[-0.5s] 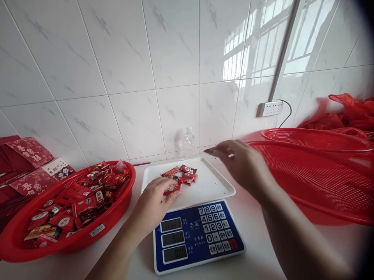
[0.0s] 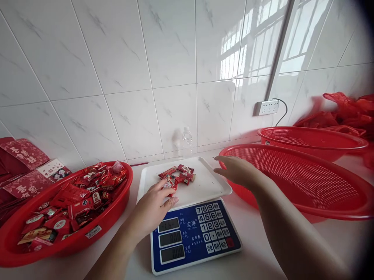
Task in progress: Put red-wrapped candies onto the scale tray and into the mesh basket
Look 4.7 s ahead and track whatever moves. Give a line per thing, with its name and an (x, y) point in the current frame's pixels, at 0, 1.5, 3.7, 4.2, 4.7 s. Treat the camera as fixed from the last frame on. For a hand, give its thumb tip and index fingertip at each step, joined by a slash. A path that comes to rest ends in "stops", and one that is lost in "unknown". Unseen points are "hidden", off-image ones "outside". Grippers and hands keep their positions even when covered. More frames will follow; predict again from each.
red mesh basket: (298, 180) (284, 183) stops
left hand: (177, 196)/(177, 192) (166, 195)/(169, 199) (155, 172)/(153, 162) (161, 180)/(162, 169) (169, 189)/(171, 178)
right hand: (217, 169)/(215, 159) (228, 158)/(221, 156) (170, 171)/(171, 165) (168, 183)/(171, 183) (227, 166)/(226, 159)

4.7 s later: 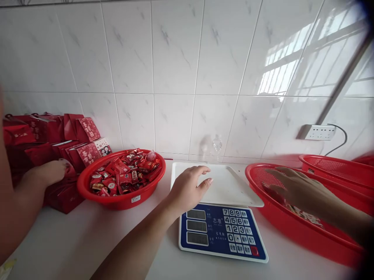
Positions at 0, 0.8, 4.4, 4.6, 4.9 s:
left hand: (212, 180)/(213, 172) (158, 177)/(160, 170) (154, 176)/(151, 177) unknown
right hand: (265, 178)/(263, 172) (218, 177)/(211, 164) (224, 181)/(214, 171) (221, 176)/(214, 168) (213, 170)/(209, 162)

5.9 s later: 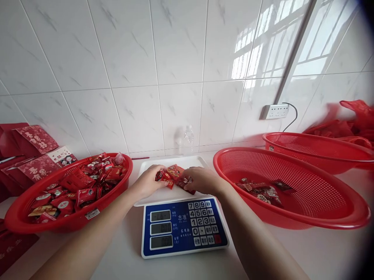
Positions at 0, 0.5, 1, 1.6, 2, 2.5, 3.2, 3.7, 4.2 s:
dark red candy packet: (188, 184) (189, 181) (189, 181) (189, 181) (178, 187) (179, 182) (183, 181) stops
left hand: (168, 182)/(170, 171) (154, 177)/(164, 164) (170, 178)/(177, 169) (170, 180)/(172, 176) (161, 177)/(165, 177) (161, 179)/(166, 176) (166, 184)/(170, 183) (164, 183)/(167, 182) (159, 184)/(167, 178)
right hand: (189, 187)/(180, 183) (189, 177)/(184, 172) (192, 171)/(190, 166) (190, 175)/(187, 171) (183, 188)/(178, 184) (184, 175)/(178, 174) (176, 185)/(171, 188) (187, 177)/(180, 176) (186, 170)/(182, 167)

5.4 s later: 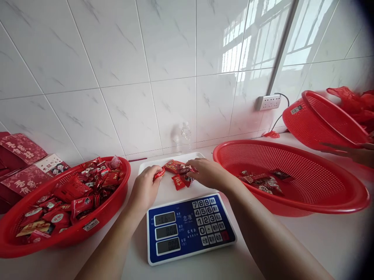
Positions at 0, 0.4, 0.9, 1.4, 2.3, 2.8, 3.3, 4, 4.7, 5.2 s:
red mesh basket: (286, 175) (286, 175) (286, 175) (286, 175) (301, 165) (306, 155) (312, 155) (309, 136) stops
small red candy with gold print: (158, 174) (161, 177) (165, 180) (164, 180) (164, 180) (164, 180) (164, 180) hidden hidden (160, 185)
dark red and white candy: (188, 169) (192, 169) (195, 165) (187, 167) stops
left hand: (159, 176)/(164, 173) (167, 183)/(174, 182) (167, 182)/(168, 174) (165, 172)/(163, 161) (159, 168)/(154, 155) (158, 168)/(154, 155) (160, 178)/(165, 174) (153, 179)/(158, 178) (156, 182)/(160, 179) (160, 189)/(165, 183)
right hand: (189, 172)/(187, 170) (193, 174)/(191, 173) (196, 165)/(193, 165) (193, 164)/(189, 156) (263, 168)/(250, 164) (277, 160)/(264, 156) (257, 158)/(249, 154) (165, 194)/(161, 197) (161, 185)/(166, 186) (192, 186)/(184, 180)

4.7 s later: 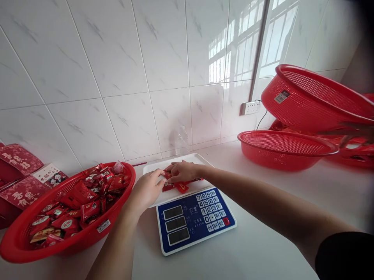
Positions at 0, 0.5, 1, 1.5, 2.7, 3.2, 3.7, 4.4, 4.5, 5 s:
red mesh basket: (318, 100) (318, 100) (287, 149) (255, 155) (243, 154) stops
small red candy with gold print: hidden (166, 184) (161, 171) (163, 172) (168, 176) (169, 176) (168, 175) hidden hidden hidden
small red candy with gold print: (182, 187) (182, 187) (182, 187) (182, 187) (182, 187) (182, 187) (182, 187) (183, 189) (180, 187) (173, 177)
small red candy with gold print: hidden (184, 179) (184, 179) (184, 179) (184, 179) (184, 179) (184, 179) (184, 179) (184, 179) (183, 171)
dark red and white candy: (189, 166) (189, 166) (189, 166) (189, 166) (189, 166) (188, 163) (206, 151) hidden hidden hidden
left hand: (164, 179)/(167, 177) (168, 186)/(171, 181) (164, 172)/(164, 174) (166, 173)/(166, 174) (174, 175)/(173, 173) (174, 175)/(174, 173) (170, 176)/(172, 172) (191, 188)/(192, 188) (188, 187)/(189, 190) (171, 181)/(177, 177)
right hand: (168, 182)/(172, 184) (196, 181)/(188, 177) (234, 150)/(233, 135) (224, 161)/(218, 157) (195, 162)/(191, 152) (194, 162)/(190, 164) (203, 154)/(199, 147) (203, 156)/(198, 150) (190, 169)/(184, 167) (187, 171)/(182, 171)

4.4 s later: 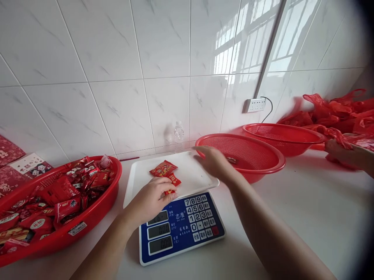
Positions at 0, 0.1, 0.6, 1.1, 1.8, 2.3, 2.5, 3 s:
large red and gold candy packet: (164, 169) (164, 169) (164, 169) (164, 169) (164, 169) (170, 178) (171, 181) (165, 171)
small red candy with gold print: (168, 194) (166, 191) (159, 179) (161, 179) hidden hidden hidden hidden
small red candy with gold print: (174, 180) (174, 180) (173, 171) (170, 177) hidden hidden hidden hidden
left hand: (177, 193)/(180, 192) (175, 192)/(176, 195) (157, 183)/(164, 179) (154, 173)/(158, 167) (168, 186)/(169, 177) (164, 179)/(171, 177) (167, 182)/(172, 178) (160, 172)/(162, 171)
right hand: (196, 156)/(191, 149) (179, 171)/(174, 167) (176, 173)/(171, 172) (169, 180)/(167, 179) (185, 165)/(180, 155) (172, 186)/(166, 178) (171, 187)/(164, 181) (169, 172)/(168, 168)

